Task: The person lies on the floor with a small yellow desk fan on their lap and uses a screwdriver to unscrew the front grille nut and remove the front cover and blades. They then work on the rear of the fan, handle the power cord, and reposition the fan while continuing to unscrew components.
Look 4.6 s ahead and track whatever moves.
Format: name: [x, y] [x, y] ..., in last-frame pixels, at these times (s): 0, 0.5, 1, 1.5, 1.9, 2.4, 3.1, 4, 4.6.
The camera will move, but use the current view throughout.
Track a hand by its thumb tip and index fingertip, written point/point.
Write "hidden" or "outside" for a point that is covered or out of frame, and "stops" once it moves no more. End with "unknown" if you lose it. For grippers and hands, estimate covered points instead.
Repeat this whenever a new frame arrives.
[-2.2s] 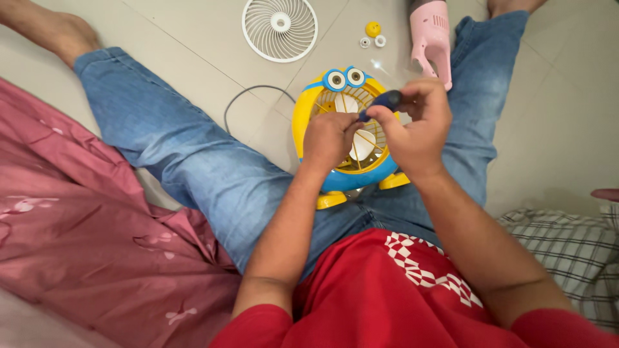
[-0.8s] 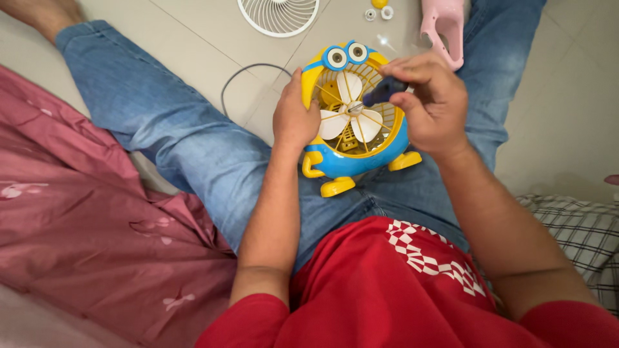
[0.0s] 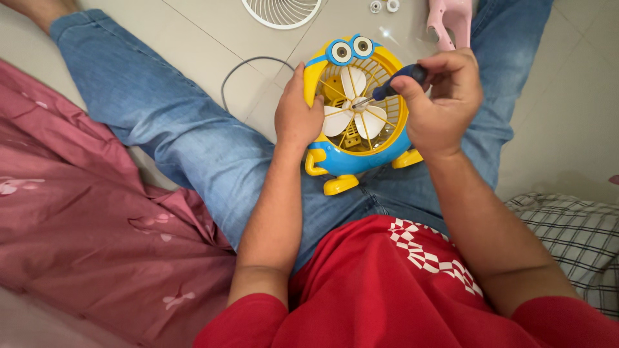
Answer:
blue-handled screwdriver: [389, 89] [389, 91] [381, 90] [385, 91] [388, 92] [382, 94] [393, 94] [403, 88] [412, 90]
left hand: [318, 99]/[298, 61] [317, 100]/[298, 63] [316, 99]/[297, 63] [316, 100]/[296, 63] [316, 102]/[295, 65] [314, 103]/[295, 66] [341, 96]/[335, 64] [397, 111]/[393, 88] [397, 107]/[395, 87]
right hand: [394, 80]/[426, 65] [390, 96]/[416, 72] [403, 87]/[411, 72] [394, 84]/[415, 71] [390, 93]/[415, 74] [388, 98]/[408, 70] [391, 89]/[423, 66] [403, 98]/[427, 61] [393, 96]/[425, 64]

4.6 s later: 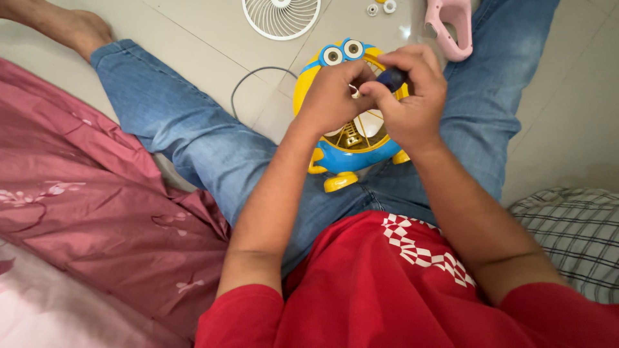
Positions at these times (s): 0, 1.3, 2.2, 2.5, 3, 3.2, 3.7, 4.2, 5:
blue-handled screwdriver: [385, 81] [392, 78] [406, 70] [404, 71] [397, 74] [399, 69] stops
small white hub piece with screw: hidden [362, 105] [364, 96] stops
left hand: [376, 99]/[373, 81] [344, 101]/[363, 80] [362, 104]/[361, 93] [363, 102]/[361, 94] stops
right hand: [365, 88]/[387, 56] [385, 84]/[408, 47] [402, 69]/[427, 34] [399, 72]/[423, 39] [398, 79]/[408, 49] [411, 69]/[417, 39] [405, 60]/[417, 43] [409, 66]/[419, 42] [396, 64]/[413, 41]

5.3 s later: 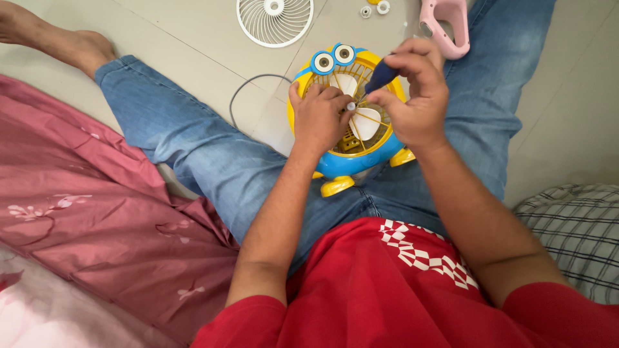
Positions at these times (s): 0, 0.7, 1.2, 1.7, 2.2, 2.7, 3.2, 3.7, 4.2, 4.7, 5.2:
blue-handled screwdriver: [376, 81] [374, 84] [377, 78] [375, 79] [375, 77] [377, 75] [378, 74] [377, 76] [471, 51] [444, 18] [396, 29]
small white hub piece with screw: [351, 106] [352, 105] [350, 104] [350, 103] [348, 103] [348, 103] [347, 102] [346, 100] [351, 62] outside [350, 12]
left hand: [351, 112]/[351, 102] [352, 109]/[352, 102] [351, 106]/[352, 100] [348, 105]/[351, 98] [347, 104]/[349, 97] [345, 105]/[348, 97] [346, 105]/[348, 96] [345, 102]/[348, 93] [351, 59]/[356, 43] outside outside
right hand: [366, 93]/[388, 60] [384, 85]/[384, 69] [385, 81]/[390, 57] [386, 81]/[386, 58] [387, 75]/[387, 53] [383, 75]/[392, 44] [384, 74]/[394, 42] [393, 70]/[390, 47] [523, 13]/outside outside [397, 0]/outside

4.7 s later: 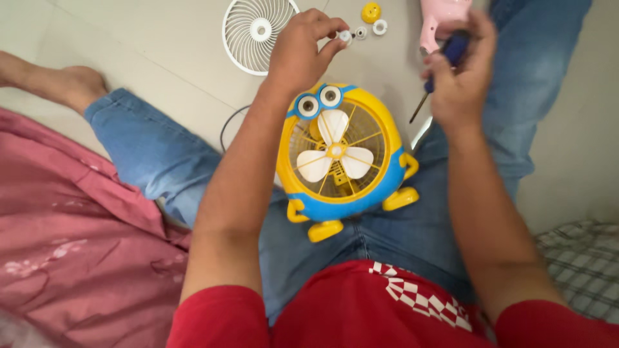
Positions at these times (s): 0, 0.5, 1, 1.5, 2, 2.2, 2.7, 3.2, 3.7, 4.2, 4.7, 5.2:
yellow and blue cartoon desk fan: [340, 157] [340, 157] [340, 157] [340, 157] [340, 157] [340, 157] [340, 157] [340, 157] [340, 142] stops
blue-handled screwdriver: [440, 70] [393, 60] [390, 56] [392, 57] [396, 89] stops
left hand: [343, 44]/[344, 32] [343, 23]/[348, 17] [354, 15]/[356, 7] outside [264, 101]/[239, 72] [294, 126]/[333, 99] [315, 217]/[327, 156] [257, 184]/[230, 158] [269, 170]/[263, 153] [252, 165]/[260, 155] [266, 164]/[268, 151] [267, 170]/[263, 152]
right hand: [433, 62]/[471, 15] [386, 52]/[394, 27] [382, 47]/[392, 21] [381, 52]/[395, 26] [385, 87]/[398, 59] [305, 216]/[305, 164] [328, 256]/[335, 188] [375, 160]/[389, 129] [376, 191]/[402, 157] [339, 212]/[338, 202] [362, 163]/[373, 146] [365, 173]/[377, 154]

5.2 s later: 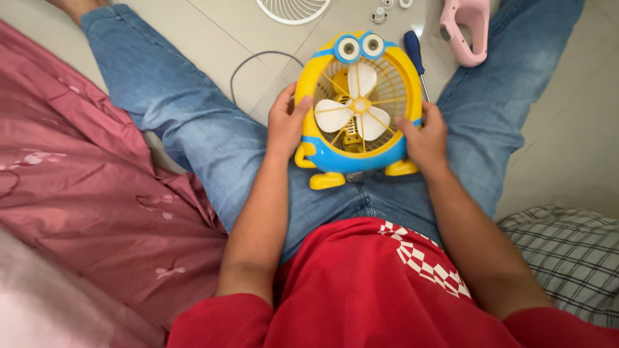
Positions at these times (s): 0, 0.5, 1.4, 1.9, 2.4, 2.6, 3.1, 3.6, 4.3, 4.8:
yellow and blue cartoon desk fan: [359, 106] [353, 95] [353, 107] [353, 106] [334, 107] [331, 106] [361, 93] [288, 66] [358, 62] [379, 51]
left hand: [309, 97]/[304, 82] [300, 78]/[290, 66] [298, 86]/[292, 76] [364, 124]/[354, 95] [394, 107]/[359, 78] [386, 106]/[359, 81] [377, 135]/[371, 96] [261, 120]/[267, 60] [290, 76]/[311, 56] [359, 121]/[361, 108]
right hand: [399, 118]/[412, 103] [384, 119]/[416, 96] [380, 136]/[405, 115] [383, 136]/[406, 115] [364, 162]/[373, 121] [398, 147]/[391, 115] [408, 112]/[393, 104] [389, 185]/[375, 179] [416, 99]/[395, 91] [442, 94]/[419, 83]

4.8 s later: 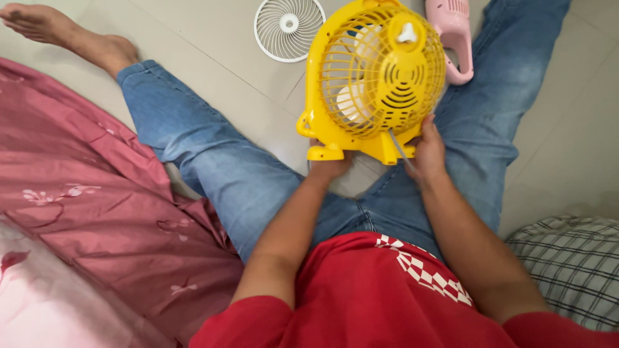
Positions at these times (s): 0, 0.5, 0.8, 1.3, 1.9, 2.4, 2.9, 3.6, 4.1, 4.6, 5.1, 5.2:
yellow and blue cartoon desk fan: [375, 79] [340, 110] [340, 111] [339, 107] [335, 90] [335, 87] [336, 87] stops
round white fan grille: [289, 25] [289, 25] [289, 25] [289, 25] [289, 25] [289, 25] [289, 25] outside outside outside hidden hidden
small white hub piece with screw: [369, 46] [369, 46] [369, 46] [369, 46] [369, 46] [369, 46] [369, 46] [355, 6] outside outside hidden hidden
small white hub piece: [376, 35] [376, 35] [376, 35] [376, 35] [376, 35] [376, 35] [376, 35] [367, 1] outside outside hidden hidden
left hand: [355, 146]/[356, 134] [353, 207]/[348, 206] [357, 201]/[353, 200] [358, 184]/[356, 182] [356, 160]/[355, 149] [350, 159]/[345, 151] [304, 89]/[306, 90] outside outside outside [313, 134]/[291, 109] [311, 137]/[291, 112]
right hand: [430, 116]/[408, 107] [399, 118]/[385, 123] [392, 116]/[378, 122] [387, 122]/[388, 115] [474, 141]/[491, 130] [491, 180]/[484, 191] [459, 79]/[465, 68] [348, 8]/outside outside outside [387, 120]/[393, 106] [383, 126]/[389, 113]

